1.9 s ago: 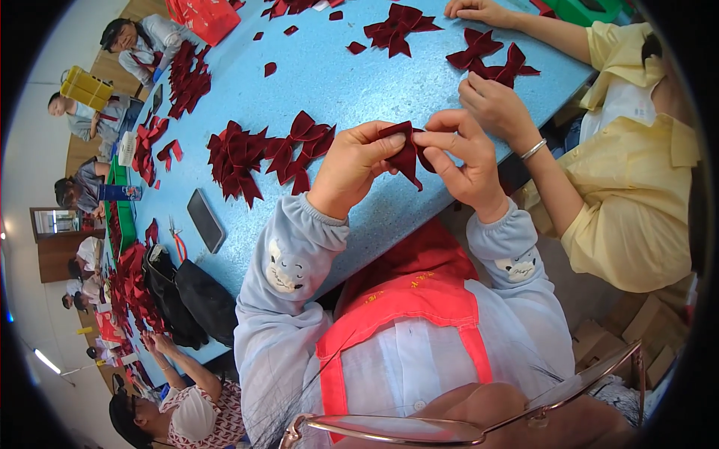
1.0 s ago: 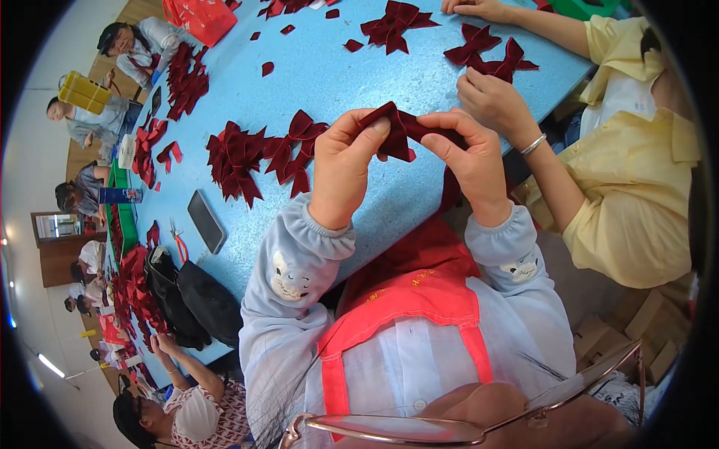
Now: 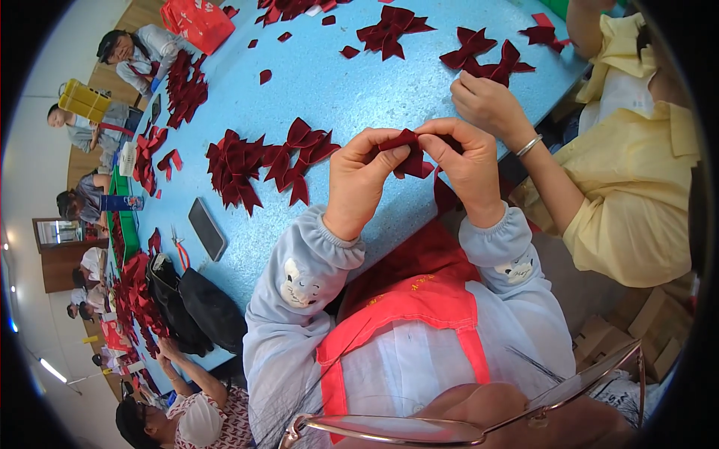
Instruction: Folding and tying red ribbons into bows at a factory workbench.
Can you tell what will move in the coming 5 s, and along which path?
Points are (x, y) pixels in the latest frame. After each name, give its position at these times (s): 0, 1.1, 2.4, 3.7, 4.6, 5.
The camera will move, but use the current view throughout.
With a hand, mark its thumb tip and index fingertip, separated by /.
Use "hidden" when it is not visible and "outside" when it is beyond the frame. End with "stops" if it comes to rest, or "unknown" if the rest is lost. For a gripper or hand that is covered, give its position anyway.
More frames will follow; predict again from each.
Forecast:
dark red velvet ribbon strip: (410, 152) (401, 120) (407, 147) (367, 151) (337, 186) (320, 197)
left hand: (404, 147)/(406, 133) (401, 117)/(397, 115) (393, 141)/(401, 134) (356, 162)/(363, 158) (324, 191)/(347, 198) (315, 209)/(327, 210)
right hand: (426, 140)/(420, 132) (424, 141)/(423, 130) (421, 152)/(413, 134) (379, 144)/(380, 147) (348, 174)/(349, 173) (332, 189)/(332, 187)

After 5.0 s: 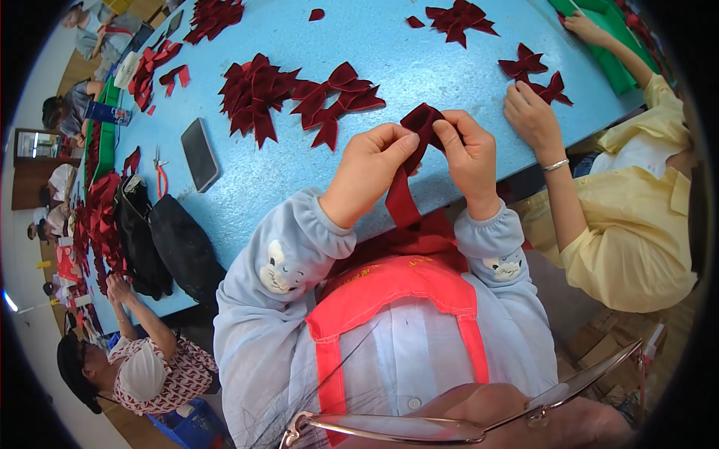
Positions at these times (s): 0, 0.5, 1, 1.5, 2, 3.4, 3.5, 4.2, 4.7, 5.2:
dark red velvet ribbon strip: (422, 127) (411, 127) (420, 125) (425, 126) (432, 124) (431, 125) (434, 126) (447, 124) (515, 111) (574, 102)
left hand: (417, 136)/(423, 143) (409, 145)/(411, 143) (424, 139)/(422, 140) (420, 139)/(412, 140) (432, 134)/(427, 136) (434, 135)/(423, 135) (436, 134)/(425, 135) (428, 155)/(425, 135) (459, 158)/(480, 153) (370, 123)/(383, 104)

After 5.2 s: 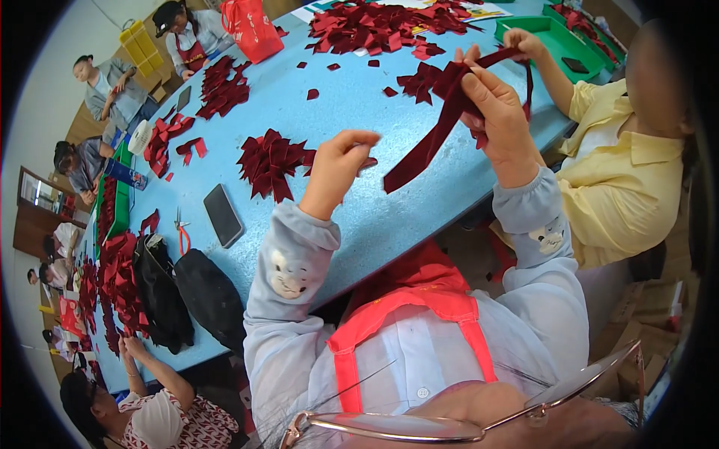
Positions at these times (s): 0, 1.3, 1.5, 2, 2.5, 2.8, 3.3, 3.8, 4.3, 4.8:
dark red velvet ribbon strip: (451, 101) (438, 122) (435, 126) (444, 127) (447, 127) (442, 128) (427, 170) (422, 182) (432, 187) (465, 189)
left hand: (369, 150)/(374, 140) (439, 152)/(442, 143) (436, 155)/(440, 147) (435, 165)/(444, 150) (442, 163)/(445, 161) (435, 161)/(438, 158) (421, 152)/(430, 143) (424, 157)/(423, 147) (431, 170)/(427, 150) (453, 189)/(477, 162)
right hand: (470, 76)/(454, 64) (450, 103)/(438, 99) (445, 103)/(433, 103) (452, 99)/(442, 103) (455, 100)/(448, 106) (454, 104)/(444, 110) (438, 158)/(428, 162) (429, 202)/(425, 199) (433, 210)/(433, 194) (456, 181)/(450, 172)

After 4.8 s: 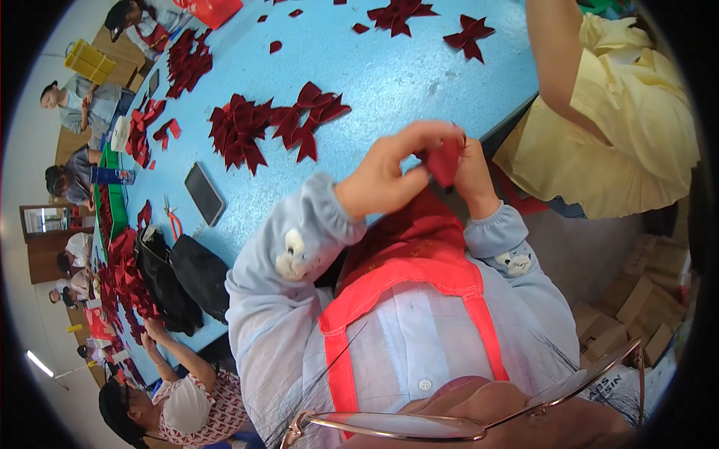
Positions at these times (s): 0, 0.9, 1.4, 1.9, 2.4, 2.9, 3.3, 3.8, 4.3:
dark red velvet ribbon strip: (444, 161) (394, 77) (399, 77) (392, 95) (415, 88) (492, 109) (417, 110) (374, 121) (373, 124)
left hand: (422, 166)/(454, 127) (379, 108)/(381, 85) (378, 112)/(377, 82) (359, 137)/(357, 102) (405, 154)/(406, 122) (425, 198)/(431, 192) (413, 146)/(392, 117) (369, 165)/(372, 132) (364, 166)/(370, 135)
right hand: (435, 144)/(427, 132) (416, 53)/(403, 40) (423, 51)/(408, 46) (410, 59)/(394, 49) (416, 43)/(401, 35) (505, 61)/(494, 52) (426, 84)/(409, 70) (387, 101)/(374, 95) (381, 107)/(369, 100)

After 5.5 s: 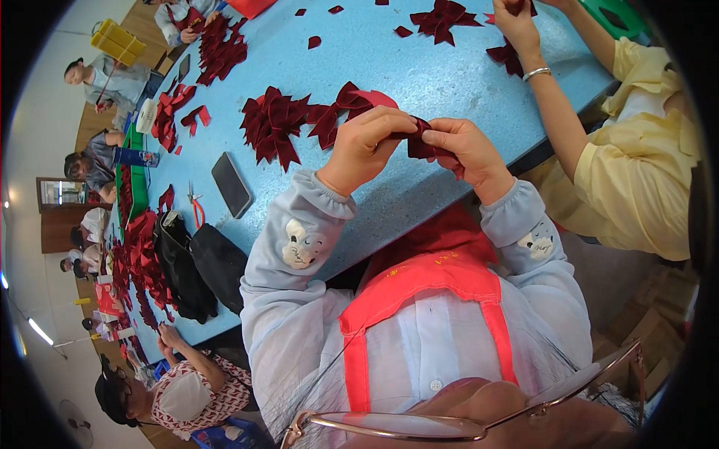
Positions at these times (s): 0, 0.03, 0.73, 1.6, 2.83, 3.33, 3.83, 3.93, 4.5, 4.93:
dark red velvet ribbon strip: (418, 139) (418, 140) (450, 105) (535, 86) (543, 89) (532, 98) (505, 90) (511, 101) (504, 131) (468, 110)
left hand: (402, 131)/(410, 122) (402, 134)/(412, 127) (430, 112)/(448, 110) (518, 90)/(539, 86) (531, 97)/(552, 92) (519, 99)/(539, 94) (448, 67)/(450, 66) (453, 108)/(453, 106) (505, 163)/(507, 117) (478, 132)/(485, 101)
right hand: (428, 132)/(419, 135) (428, 131)/(420, 135) (461, 103)/(455, 112) (539, 84)/(531, 86) (546, 90)/(539, 90) (534, 100)/(524, 99) (544, 105)/(542, 85) (556, 103)/(557, 82) (534, 118)/(516, 104) (528, 54)/(518, 40)

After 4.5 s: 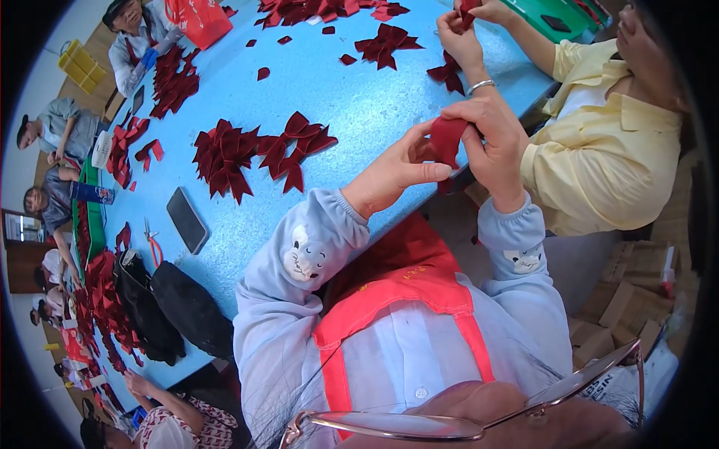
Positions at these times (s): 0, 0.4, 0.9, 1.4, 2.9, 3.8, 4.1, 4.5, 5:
dark red velvet ribbon strip: (447, 140) (412, 124) (358, 125) (335, 123) (345, 112) (326, 115) (324, 105) (326, 100) (338, 103)
left hand: (451, 168)/(449, 127) (423, 143)/(428, 115) (355, 147)/(356, 129) (328, 103)/(340, 104) (324, 97)/(332, 80) (308, 100)/(319, 98) (289, 80)/(303, 78) (303, 81)/(320, 78) (319, 82)/(331, 79)
right hand: (474, 124)/(456, 113) (465, 68)/(456, 56) (359, 108)/(354, 104) (348, 118)/(337, 112) (346, 99)/(339, 101) (341, 126)/(335, 119) (351, 146)/(340, 137) (355, 114)/(340, 103) (372, 99)/(363, 90)

